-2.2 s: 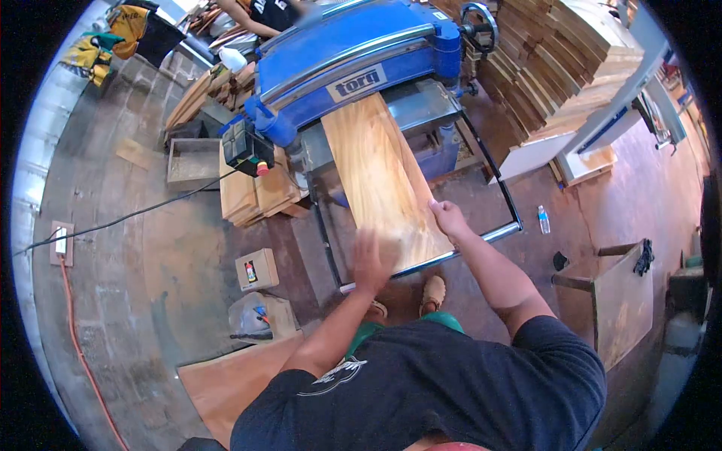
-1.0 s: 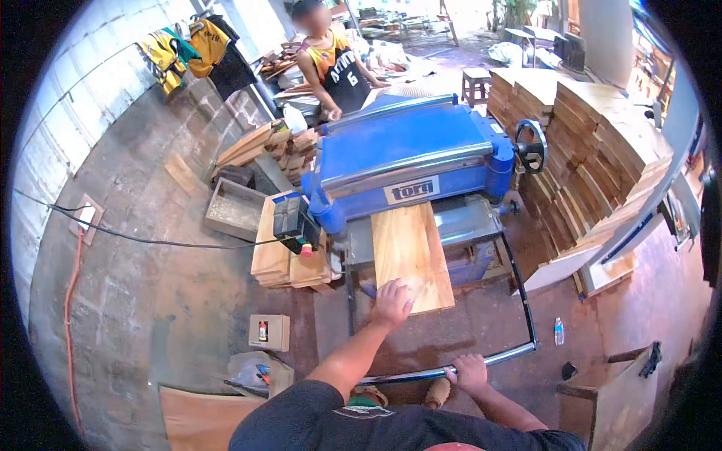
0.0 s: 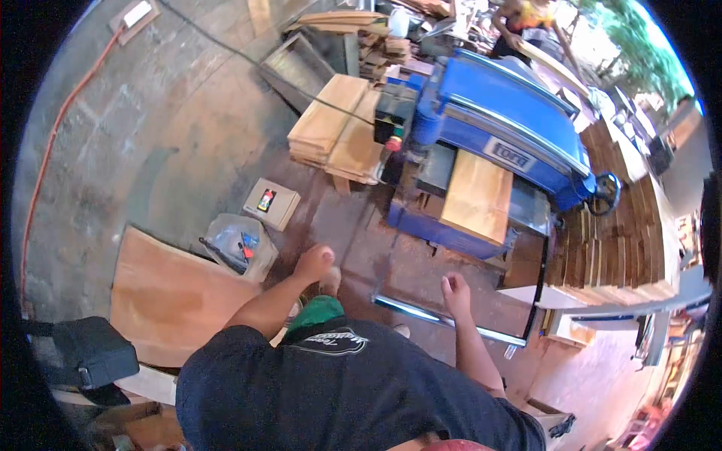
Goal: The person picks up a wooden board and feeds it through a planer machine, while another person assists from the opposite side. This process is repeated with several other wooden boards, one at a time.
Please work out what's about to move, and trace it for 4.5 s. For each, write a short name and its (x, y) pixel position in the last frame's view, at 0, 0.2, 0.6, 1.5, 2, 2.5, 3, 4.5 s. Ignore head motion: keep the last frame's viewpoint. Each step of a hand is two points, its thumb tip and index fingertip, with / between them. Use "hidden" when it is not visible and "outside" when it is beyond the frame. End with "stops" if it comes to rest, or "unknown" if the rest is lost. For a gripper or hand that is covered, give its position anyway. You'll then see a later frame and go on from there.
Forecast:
pale wooden board: (328, 113) (328, 113) (328, 113) (333, 113) (317, 146) (299, 185) (281, 211) (483, 234)
left hand: (333, 260)/(331, 258) (298, 258)/(294, 258) (296, 174)/(293, 177) (313, 147)/(306, 149) (294, 195)/(298, 195) (281, 239)/(287, 239) (259, 213)/(276, 211) (451, 273)/(441, 274)
right hand: (443, 279)/(447, 277) (398, 227)/(409, 222) (403, 210)/(413, 209) (405, 210)/(412, 211) (402, 209)/(414, 209) (311, 204)/(322, 210) (324, 272)/(345, 250) (497, 277)/(490, 289)

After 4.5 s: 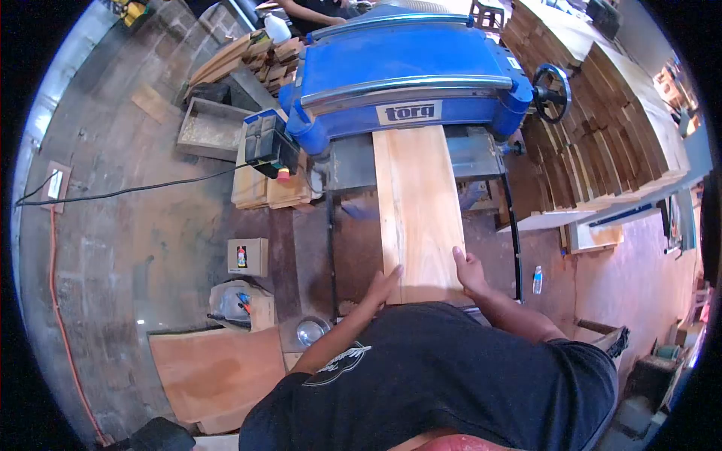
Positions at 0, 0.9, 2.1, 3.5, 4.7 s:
pale wooden board: (419, 212) (418, 191) (410, 153) stops
yellowish wooden board: (289, 184) (289, 184) (270, 158) (251, 290) (436, 265)
left hand: (400, 268)/(397, 269) (394, 228)/(386, 225) (280, 195)/(288, 198) (252, 289)/(278, 287) (399, 255)/(403, 257)
right hand: (454, 249)/(454, 263) (446, 211)/(455, 209) (316, 235)/(320, 230) (282, 304)/(295, 294) (453, 311)/(457, 308)

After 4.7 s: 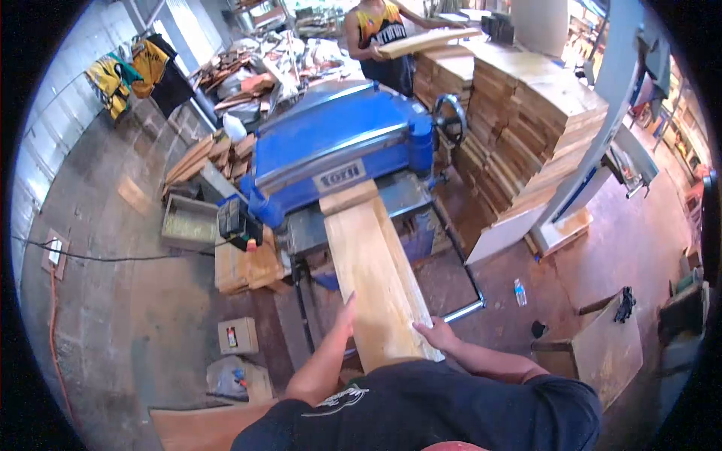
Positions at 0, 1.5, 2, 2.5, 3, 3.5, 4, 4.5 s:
yellowish wooden board: (378, 282) (362, 249) (361, 246) (359, 240) (357, 233) (356, 228) (350, 205) (350, 205)
left hand: (356, 291)/(363, 296) (386, 321)/(369, 285) (379, 304)/(363, 268) (375, 292)/(362, 259) (371, 282)/(364, 254) (368, 269)/(361, 245) (338, 329)/(331, 321) (264, 364)/(261, 361)
right hand: (415, 325)/(421, 324) (390, 272)/(394, 278) (387, 258)/(392, 264) (381, 251)/(387, 254) (420, 320)/(430, 317) (424, 322)/(432, 322) (418, 317)/(427, 315) (297, 286)/(302, 272)

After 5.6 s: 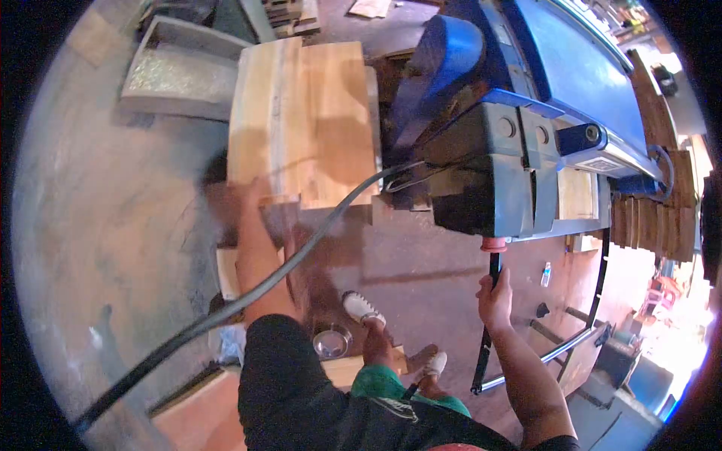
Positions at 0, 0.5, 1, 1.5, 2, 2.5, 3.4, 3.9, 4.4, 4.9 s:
wooden board with grey streak: (266, 118) (276, 134) (287, 213) (336, 374) outside outside (602, 354) (633, 350) (613, 341) (619, 334)
left hand: (265, 178)/(232, 180) (284, 210)/(256, 211) (295, 254)/(293, 253) (326, 374)/(324, 368) (327, 414)/(340, 395) (491, 448)/(482, 432) (563, 304)/(553, 291) (573, 283)/(574, 280) (569, 297)/(573, 286) (570, 295)/(573, 279)
right hand: (490, 277)/(492, 278) (489, 277)/(492, 277) (488, 276)/(494, 273) (364, 341)/(368, 332) (400, 436)/(399, 412) (529, 428)/(536, 404) (581, 360)/(583, 344) (607, 389)/(620, 349) (600, 341)/(603, 306) (611, 342)/(613, 302)

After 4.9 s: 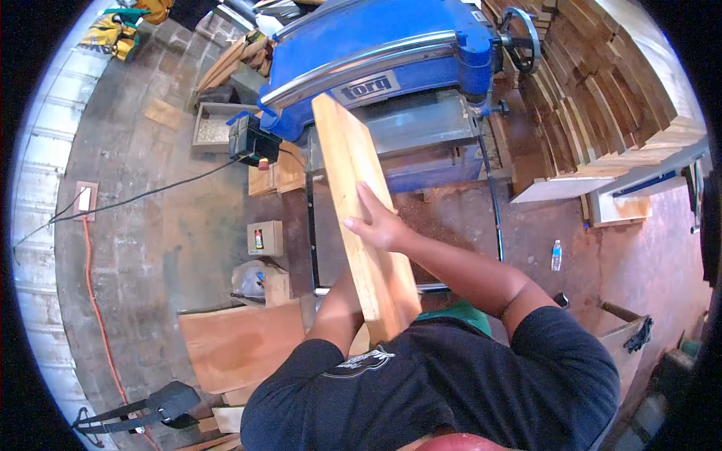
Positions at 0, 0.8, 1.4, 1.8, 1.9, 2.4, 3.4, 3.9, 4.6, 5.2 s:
wooden board with grey streak: (365, 216) (402, 222) (400, 198) (372, 207) (353, 211) (384, 218) (396, 178) (394, 169) (391, 134) (391, 134)
left hand: (357, 198)/(375, 188) (374, 266)/(383, 261) (376, 240)/(382, 235) (344, 266)/(346, 251) (333, 274)/(331, 255) (390, 289)/(384, 258) (367, 213)/(367, 231) (364, 190)/(366, 207) (356, 264)/(350, 266) (309, 276)/(315, 273)
right hand: (347, 223)/(362, 185) (379, 268)/(378, 238) (434, 242)/(434, 247) (409, 253)/(415, 246) (385, 259)/(393, 235) (390, 255)/(389, 228) (427, 207)/(429, 212) (421, 182)/(429, 191) (431, 248)/(435, 252) (348, 265)/(352, 264)

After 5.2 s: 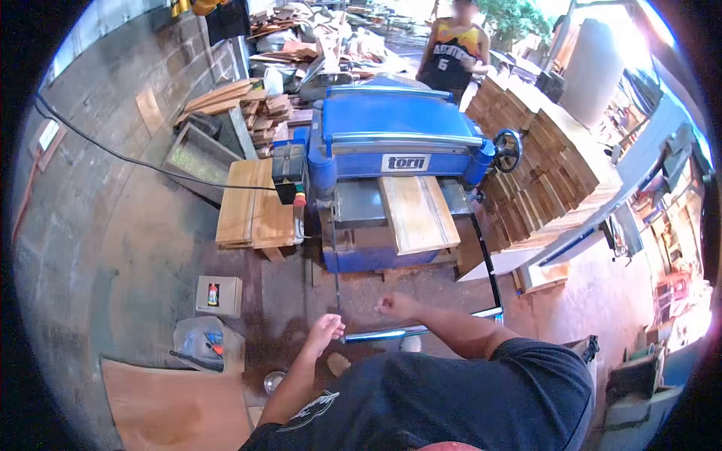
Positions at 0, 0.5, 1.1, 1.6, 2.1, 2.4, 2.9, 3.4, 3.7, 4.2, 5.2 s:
golden wooden board with pale edge: (238, 201) (238, 201) (238, 201) (231, 210) (195, 234) (202, 258) (248, 314) (316, 299) (400, 279) (409, 277) (404, 231)
left hand: (338, 321)/(340, 319) (290, 364)/(287, 368) (246, 264)/(249, 269) (234, 234)/(235, 238) (206, 270)/(210, 271) (209, 285)/(214, 287) (225, 344)/(245, 334) (293, 343)/(293, 339) (370, 305)/(365, 302) (382, 281)/(378, 288) (389, 267)/(378, 271)
right hand: (379, 309)/(381, 309) (343, 284)/(345, 281) (317, 258)/(321, 245) (320, 258)/(326, 248) (298, 261)/(306, 244) (227, 261)/(231, 275) (284, 333)/(289, 321) (383, 346)/(380, 332) (423, 308)/(418, 304) (434, 311)/(428, 317) (428, 246)/(427, 256)

